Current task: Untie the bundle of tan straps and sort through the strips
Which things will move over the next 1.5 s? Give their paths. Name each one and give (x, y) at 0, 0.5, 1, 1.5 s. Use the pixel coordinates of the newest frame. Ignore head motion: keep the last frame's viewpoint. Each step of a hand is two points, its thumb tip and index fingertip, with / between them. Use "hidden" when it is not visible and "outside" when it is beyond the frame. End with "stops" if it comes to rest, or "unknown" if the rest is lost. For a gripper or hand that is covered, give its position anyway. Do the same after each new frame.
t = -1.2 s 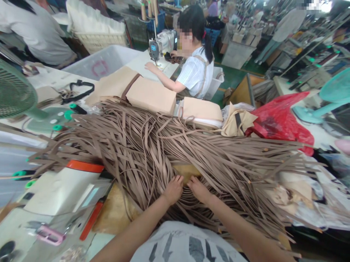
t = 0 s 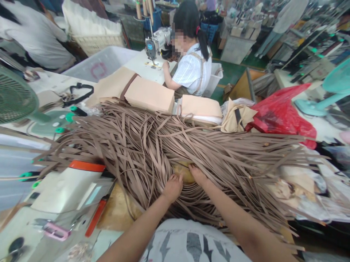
left hand: (181, 181)/(184, 173) (181, 187)/(181, 183) (180, 182)/(183, 175) (180, 182)/(184, 173)
right hand: (194, 171)/(189, 168) (193, 165)/(190, 160) (194, 170)/(193, 168) (194, 167)/(194, 160)

